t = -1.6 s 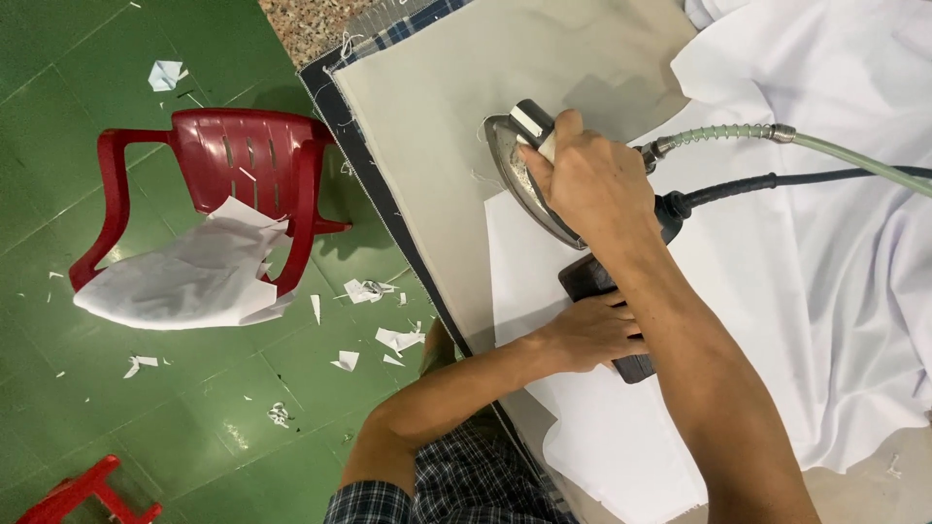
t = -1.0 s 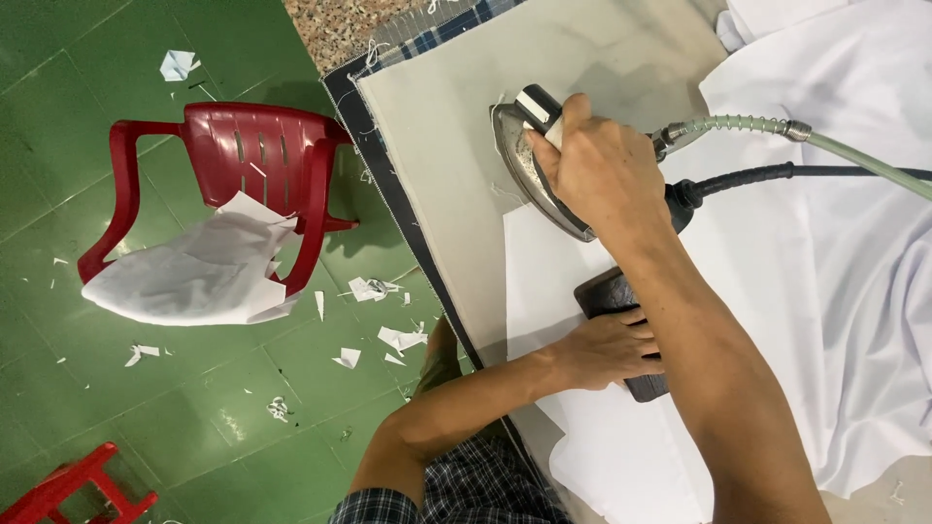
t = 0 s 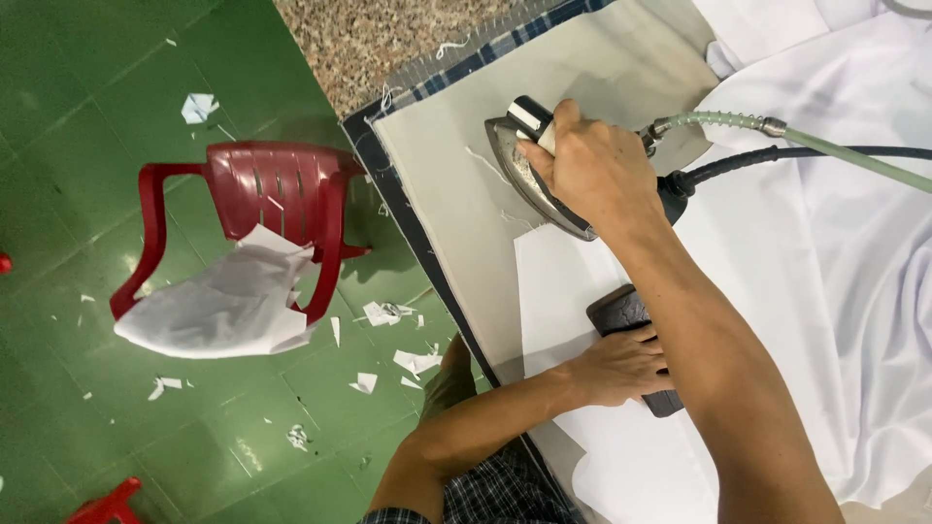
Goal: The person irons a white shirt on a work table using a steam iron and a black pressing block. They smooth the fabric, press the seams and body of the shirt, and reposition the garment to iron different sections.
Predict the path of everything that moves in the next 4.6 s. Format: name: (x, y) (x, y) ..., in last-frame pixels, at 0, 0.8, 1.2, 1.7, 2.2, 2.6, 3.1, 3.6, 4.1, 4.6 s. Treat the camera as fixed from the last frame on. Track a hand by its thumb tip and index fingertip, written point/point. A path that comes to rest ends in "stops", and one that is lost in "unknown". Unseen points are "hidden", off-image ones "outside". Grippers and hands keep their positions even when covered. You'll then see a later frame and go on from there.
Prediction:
steam iron: (580, 180) (808, 402) (713, 382) (734, 446) (757, 497) (754, 492) (758, 510) outside outside outside
black pressing block: (641, 349) (602, 228) (584, 209) (606, 278) (630, 315) stops
left hand: (641, 390)/(681, 380) (596, 261)/(639, 227) (581, 249)/(624, 199) (590, 308)/(651, 288) (683, 510)/(681, 498) outside outside outside outside (613, 462)/(653, 460)
right hand: (527, 145)/(574, 132) (757, 361)/(804, 351) (661, 351)/(693, 350) (691, 421)/(716, 419) (719, 469)/(742, 466) (714, 467)/(741, 464) (721, 483)/(751, 482) outside outside outside

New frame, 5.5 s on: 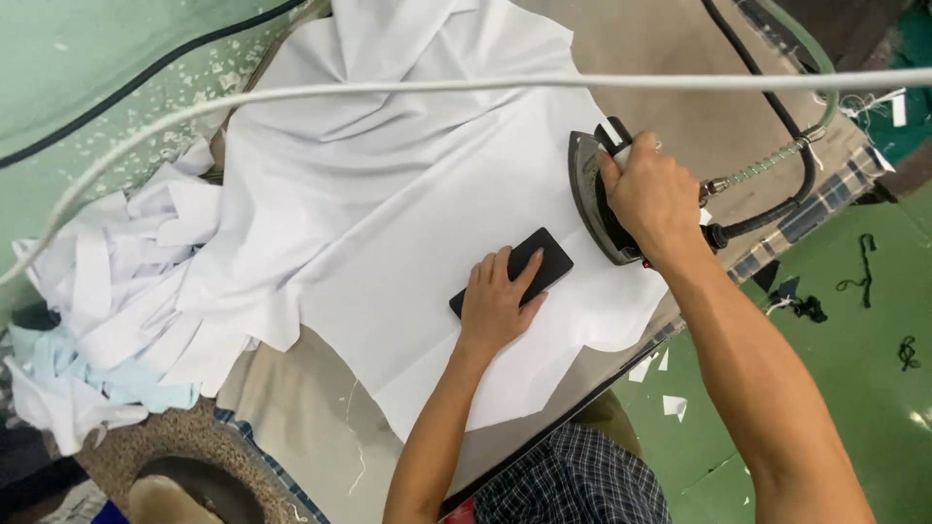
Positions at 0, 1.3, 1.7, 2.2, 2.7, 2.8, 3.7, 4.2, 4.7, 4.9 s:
steam iron: (626, 201) (656, 177) (675, 143) (696, 51) (722, 52) (710, 58) (524, 170) (590, 119) (670, 88) (703, 80)
black pressing block: (510, 277) (514, 282) (561, 239) (615, 186) (396, 305) (367, 342) (363, 349) stops
left hand: (544, 294)/(542, 254) (539, 293)/(543, 255) (592, 252)/(592, 211) (646, 193)/(645, 150) (421, 291)/(386, 275) (384, 320)/(345, 312) (379, 328)/(339, 320) stops
right hand: (600, 160)/(639, 168) (630, 128)/(670, 138) (649, 94)/(692, 100) (712, 54)/outside (700, 12)/(717, 7) (685, 25)/(706, 28) (487, 167)/(522, 143) (556, 101)/(595, 81) (639, 60)/(681, 39) (672, 49)/(718, 30)

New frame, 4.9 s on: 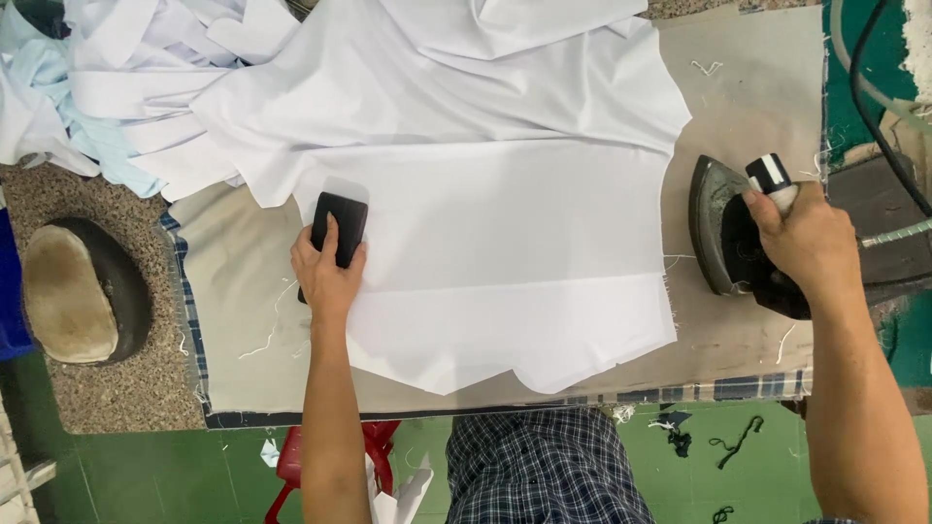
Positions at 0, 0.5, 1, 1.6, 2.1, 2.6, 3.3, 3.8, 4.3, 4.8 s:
steam iron: (754, 236) (684, 233) (343, 329) (326, 370) (411, 362) (570, 352) (611, 360) (609, 368) (378, 353) (344, 387)
black pressing block: (333, 250) (213, 326) (226, 380) (228, 374) (317, 339) (449, 348) (437, 356) (307, 379) (234, 369) (232, 368)
left hand: (362, 244)/(334, 216) (239, 309)/(198, 295) (250, 366)/(210, 358) (254, 365)/(217, 353) (349, 336)/(328, 312) (480, 351)/(464, 316) (467, 360)/(448, 326) (340, 372)/(306, 348) (260, 359)/(210, 361) (258, 358)/(209, 360)
right hand: (753, 196)/(795, 207) (665, 205)/(706, 183) (314, 344)/(332, 313) (302, 396)/(310, 365) (395, 407)/(391, 372) (557, 400)/(543, 364) (705, 370)/(643, 382) (602, 396)/(591, 364) (350, 363)/(362, 327) (319, 415)/(329, 388)

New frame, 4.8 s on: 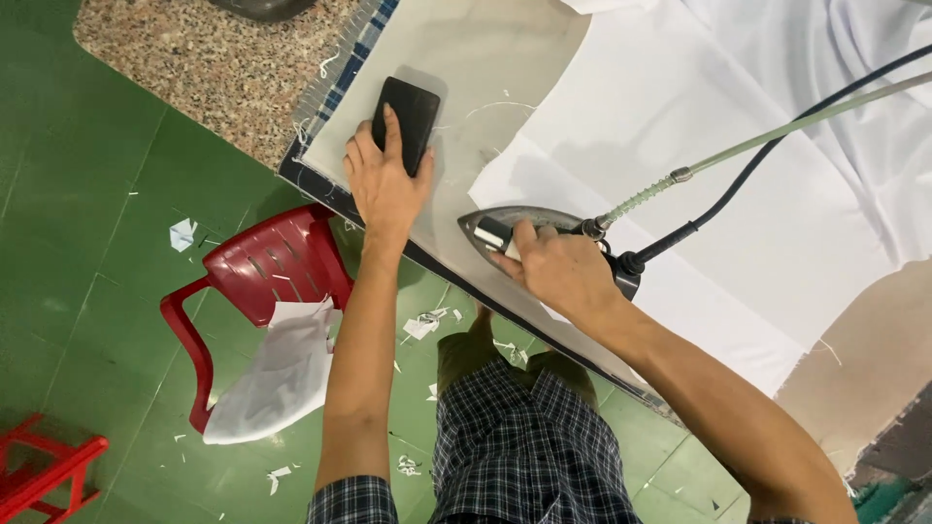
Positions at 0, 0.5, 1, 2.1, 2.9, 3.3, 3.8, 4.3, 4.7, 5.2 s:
steam iron: (545, 252) (712, 343) (787, 407) (926, 447) (824, 358) (854, 391) (864, 401) (882, 407) (731, 257) (703, 175)
black pressing block: (398, 137) (567, 231) (628, 248) (740, 362) (703, 266) (709, 268) (706, 268) (594, 191) (507, 192) (514, 191)
left hand: (427, 149)/(388, 107) (587, 254)/(597, 209) (640, 273)/(659, 237) (731, 383)/(779, 363) (687, 296)/(739, 273) (692, 299)/(744, 278) (692, 300)/(742, 277) (603, 219)/(612, 172) (530, 199)/(515, 158) (538, 204)/(534, 162)
right hand: (500, 260)/(530, 242) (666, 380)/(673, 342) (744, 445)/(753, 413) outside (838, 329)/(845, 346) (880, 363)/(882, 390) (887, 376)/(896, 399) (900, 378)/(916, 401) (693, 250)/(721, 236) (659, 168)/(685, 157)

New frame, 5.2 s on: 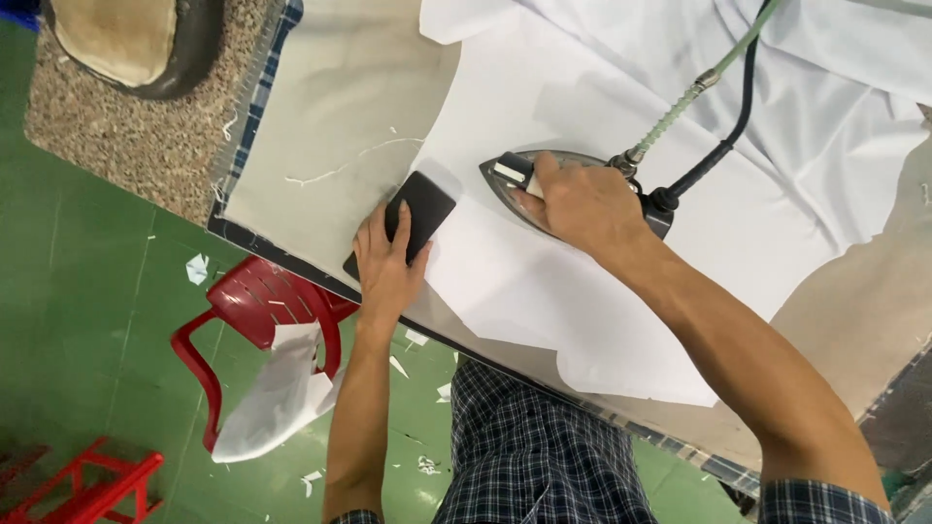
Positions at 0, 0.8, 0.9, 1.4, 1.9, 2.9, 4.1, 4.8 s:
steam iron: (574, 196) (784, 310) (803, 323) (917, 371) (903, 369) (462, 272) (738, 454) (885, 439)
black pressing block: (399, 230) (576, 225) (597, 234) (723, 306) (652, 244) (330, 210) (652, 375) outside
left hand: (429, 237)/(410, 202) (567, 257)/(614, 209) (586, 267)/(633, 221) (702, 333)/(774, 296) (634, 266)/(695, 231) (357, 230)/(336, 181) (659, 401)/(676, 359) (777, 356)/(802, 322)
right hand: (521, 197)/(552, 180) (735, 310)/(758, 290) (753, 319)/(779, 299) (921, 394)/outside (915, 357)/outside (425, 289)/(439, 266) (704, 478)/(704, 452) (902, 425)/(926, 425)

